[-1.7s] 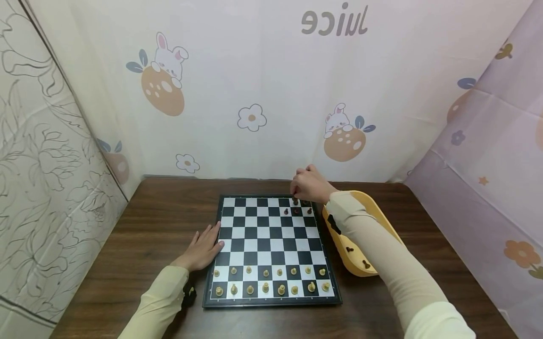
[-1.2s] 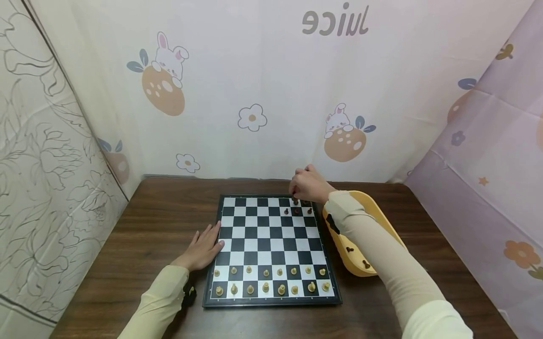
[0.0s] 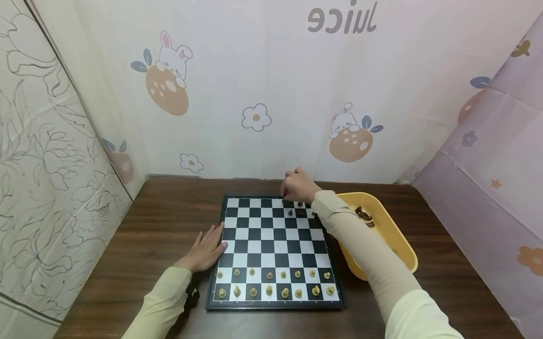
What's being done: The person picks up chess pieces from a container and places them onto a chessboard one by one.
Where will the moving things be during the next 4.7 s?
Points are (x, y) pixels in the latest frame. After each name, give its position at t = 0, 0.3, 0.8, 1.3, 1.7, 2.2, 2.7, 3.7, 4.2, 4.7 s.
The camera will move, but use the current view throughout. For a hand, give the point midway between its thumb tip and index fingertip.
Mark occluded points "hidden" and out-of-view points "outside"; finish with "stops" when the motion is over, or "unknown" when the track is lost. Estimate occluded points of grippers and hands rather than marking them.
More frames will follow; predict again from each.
right hand: (291, 198) (288, 200) (286, 201) (287, 201) (287, 198) (302, 193) (319, 190) (348, 195) (359, 200) (371, 209)

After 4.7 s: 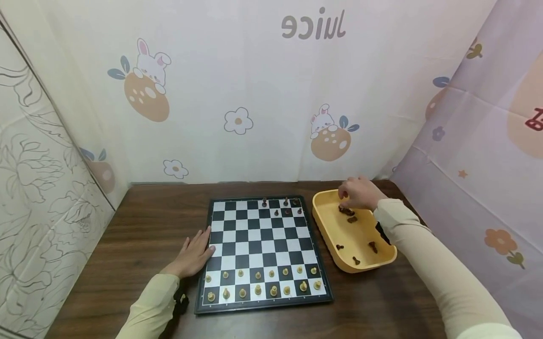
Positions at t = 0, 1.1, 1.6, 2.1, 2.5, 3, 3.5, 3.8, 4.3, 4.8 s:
dark brown chess knight: (352, 219) (352, 219) (352, 219) (349, 219) (349, 219) (349, 220) (348, 215) (347, 211) (345, 207) (338, 201)
right hand: (350, 204) (358, 214) (360, 216) (362, 218) (360, 217) (359, 216) (359, 215) (361, 214) (355, 211) (347, 206)

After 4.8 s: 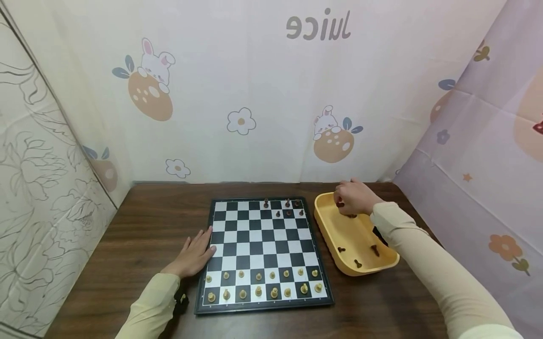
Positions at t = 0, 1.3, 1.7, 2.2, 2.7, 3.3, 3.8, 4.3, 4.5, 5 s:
dark brown chess knight: (340, 203) (299, 197) (290, 196) (282, 194) (270, 196) (260, 196) (249, 197) (239, 198) (236, 199) (233, 199)
right hand: (350, 208) (307, 201) (298, 199) (290, 199) (278, 201) (268, 202) (256, 202) (246, 203) (243, 203) (240, 203)

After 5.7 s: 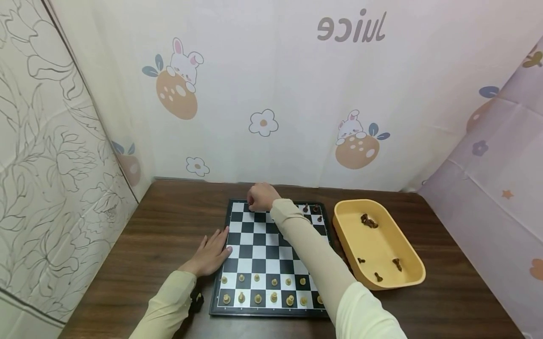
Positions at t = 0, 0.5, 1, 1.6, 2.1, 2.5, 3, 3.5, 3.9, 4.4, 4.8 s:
right hand: (258, 206) (259, 206) (269, 198) (296, 192) (324, 194) (345, 195) (365, 201) (377, 207) (379, 214) (377, 219) (376, 221)

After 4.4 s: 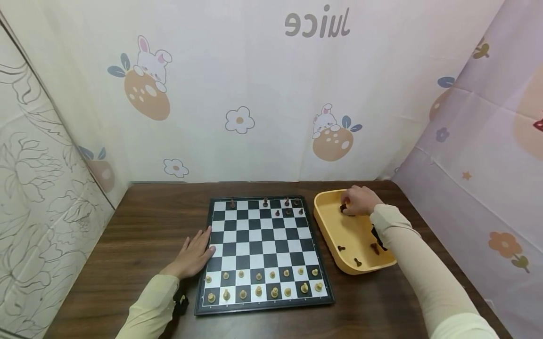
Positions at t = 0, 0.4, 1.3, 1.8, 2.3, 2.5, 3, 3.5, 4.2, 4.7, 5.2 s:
small dark brown chess piece: (343, 208) (343, 208) (342, 209) (342, 209) (342, 208) (342, 207) (342, 205) (338, 204) (338, 201) (338, 200) (330, 197)
right hand: (353, 208) (353, 210) (355, 209) (356, 209) (356, 209) (355, 209) (355, 207) (354, 207) (351, 207) (350, 204) (342, 200)

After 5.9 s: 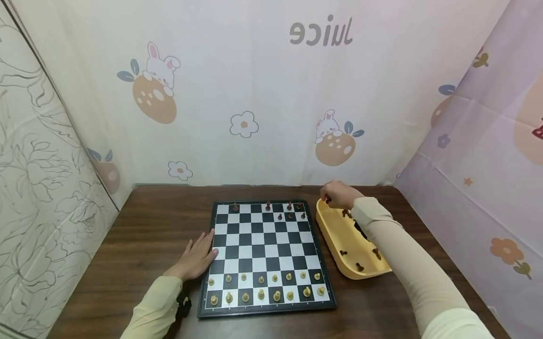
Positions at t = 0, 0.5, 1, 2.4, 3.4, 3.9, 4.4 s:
small dark brown chess piece: (327, 200) (322, 198) (311, 195) (278, 193) (258, 194) (245, 194) (233, 197)
right hand: (337, 202) (331, 201) (319, 199) (288, 196) (268, 197) (255, 196) (244, 202)

